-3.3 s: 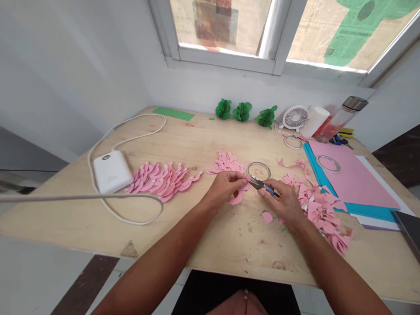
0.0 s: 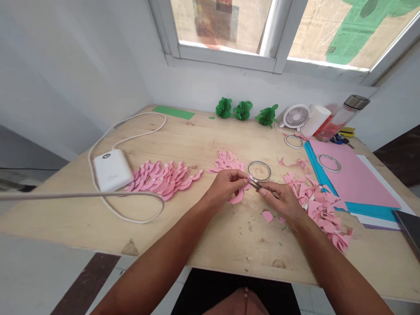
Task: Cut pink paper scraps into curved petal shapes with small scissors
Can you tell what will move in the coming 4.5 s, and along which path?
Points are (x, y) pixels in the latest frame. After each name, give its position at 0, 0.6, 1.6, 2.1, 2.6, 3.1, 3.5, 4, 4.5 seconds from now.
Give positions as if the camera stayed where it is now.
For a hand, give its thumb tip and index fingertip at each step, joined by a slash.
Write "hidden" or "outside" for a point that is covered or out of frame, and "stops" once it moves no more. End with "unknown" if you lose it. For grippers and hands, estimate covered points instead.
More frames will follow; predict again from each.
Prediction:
curved pink paper petal: (240, 197) (240, 199) (240, 198) (239, 199) (238, 199) (238, 200) (238, 198) (238, 202) (235, 207)
left hand: (251, 181)/(250, 183) (251, 181)/(250, 183) (251, 181)/(248, 184) (251, 183)/(249, 186) (250, 182)/(249, 185) (249, 183)/(249, 185) (246, 183)/(247, 186) (242, 184)/(246, 191) (241, 188)/(241, 195)
right hand: (260, 191)/(254, 194) (259, 192)/(256, 196) (258, 192)/(256, 194) (259, 192)/(256, 193) (258, 192)/(255, 193) (258, 193)/(256, 196) (257, 194)/(261, 202) (256, 197)/(265, 206) (256, 200)/(266, 208)

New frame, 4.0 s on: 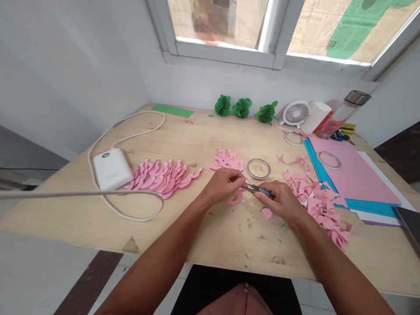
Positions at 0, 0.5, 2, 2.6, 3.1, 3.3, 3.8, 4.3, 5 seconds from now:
small blue-handled scissors: (259, 190) (258, 191) (267, 182) (268, 181) (271, 179) (271, 179) (262, 187) (259, 189) (259, 191)
curved pink paper petal: (238, 199) (235, 205) (254, 206) (258, 208) (252, 197) (245, 184) (245, 184) (245, 186) (245, 188)
left hand: (241, 182)/(245, 189) (240, 186)/(240, 192) (256, 187)/(256, 195) (256, 199)/(257, 203) (254, 189)/(253, 186) (246, 177)/(245, 175) (245, 177)/(251, 175) (250, 180)/(251, 179) (250, 182)/(248, 183)
right hand: (256, 194)/(265, 204) (255, 197)/(265, 205) (257, 190)/(260, 191) (262, 187)/(263, 189) (263, 183)/(264, 186) (263, 183)/(264, 186) (259, 191)/(257, 191) (259, 195)/(262, 198) (258, 196)/(260, 198)

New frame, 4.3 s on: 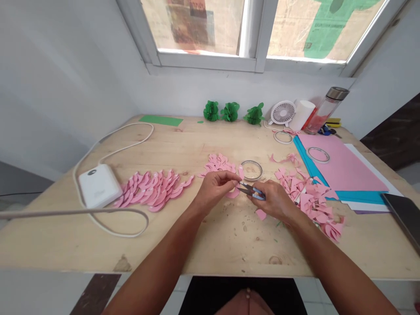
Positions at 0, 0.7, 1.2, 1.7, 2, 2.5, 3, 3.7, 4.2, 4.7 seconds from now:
small blue-handled scissors: (252, 191) (252, 192) (252, 193) (252, 192) (257, 186) (261, 180) stops
curved pink paper petal: (236, 190) (237, 191) (237, 191) (236, 190) (234, 187) (241, 193) stops
left hand: (240, 183)/(241, 182) (241, 185)/(240, 186) (240, 185)/(239, 187) (240, 181)/(237, 183) (238, 178)/(235, 181) (247, 185)/(242, 188) (250, 187)/(245, 190) (245, 185)/(244, 185) (245, 188)/(248, 189) (245, 189)/(248, 188)
right hand: (252, 197)/(255, 200) (251, 198)/(254, 200) (251, 198)/(253, 200) (251, 196)/(255, 200) (253, 192)/(257, 197) (252, 187)/(251, 189) stops

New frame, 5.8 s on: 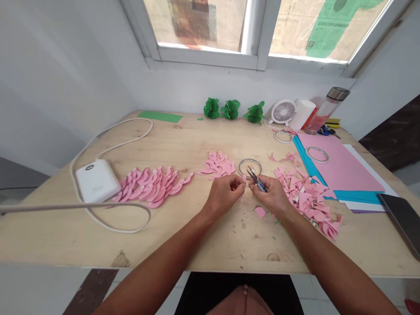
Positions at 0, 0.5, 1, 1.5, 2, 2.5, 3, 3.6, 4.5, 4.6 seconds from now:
small blue-handled scissors: (257, 180) (261, 176) (263, 176) (262, 175) (262, 176) (265, 173) (263, 174) stops
curved pink paper petal: (243, 189) (241, 193) (244, 192) (245, 192) (248, 195) (250, 193) (252, 191) (252, 190) stops
right hand: (250, 187)/(252, 190) (253, 184)/(252, 186) (253, 181)/(252, 185) (253, 180)/(253, 185) (253, 180)/(254, 186) (255, 178)/(256, 185) (253, 180)/(255, 186) (253, 179)/(254, 187) (252, 184)/(254, 189) (252, 184)/(253, 189)

